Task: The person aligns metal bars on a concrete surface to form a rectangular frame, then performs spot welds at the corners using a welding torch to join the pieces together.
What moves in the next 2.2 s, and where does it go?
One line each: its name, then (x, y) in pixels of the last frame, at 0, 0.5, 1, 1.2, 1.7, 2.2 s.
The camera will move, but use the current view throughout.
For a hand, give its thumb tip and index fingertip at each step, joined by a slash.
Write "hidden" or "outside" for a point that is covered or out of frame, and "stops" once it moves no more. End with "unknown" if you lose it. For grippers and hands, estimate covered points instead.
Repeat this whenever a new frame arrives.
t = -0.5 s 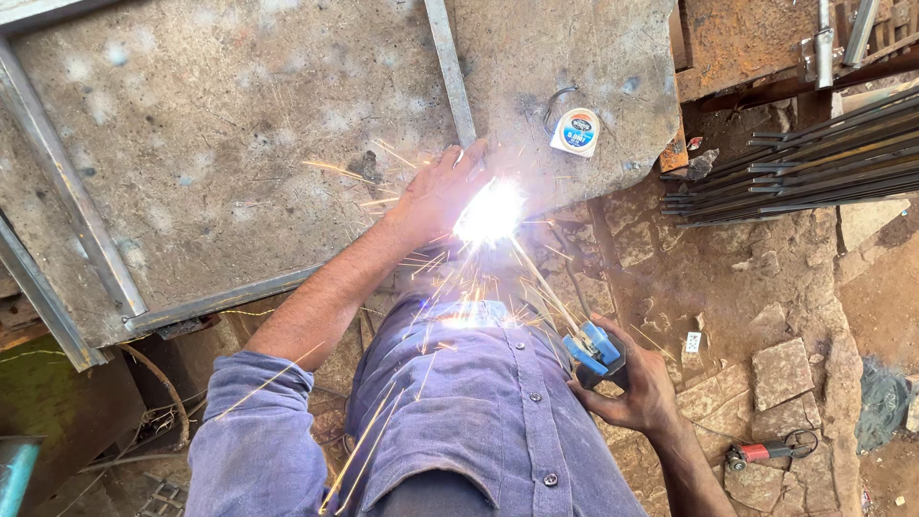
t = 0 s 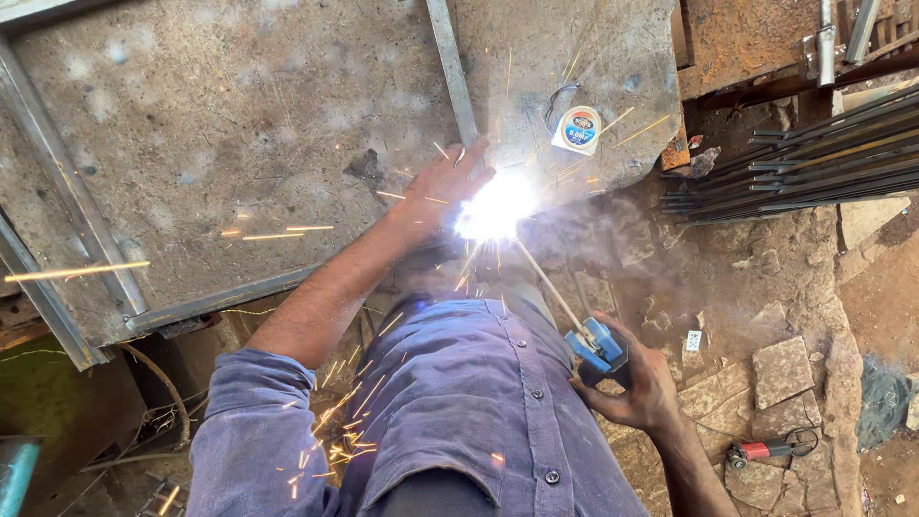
blue and black welding electrode holder: (603, 353) (762, 323) (702, 164) (680, 106) outside (642, 4)
white tape measure with blue label: (577, 131) (577, 131) (577, 131) (577, 131) (577, 131) (603, 138)
left hand: (463, 202)/(491, 170) (471, 244)/(492, 172) (468, 240)/(488, 162) (470, 243)/(451, 195) (466, 240)/(424, 227) (462, 245)/(417, 226)
right hand: (573, 385)/(598, 312) (713, 331)/(751, 306) (883, 139)/outside (836, 28)/outside (641, 19)/outside (596, 164)/(591, 120)

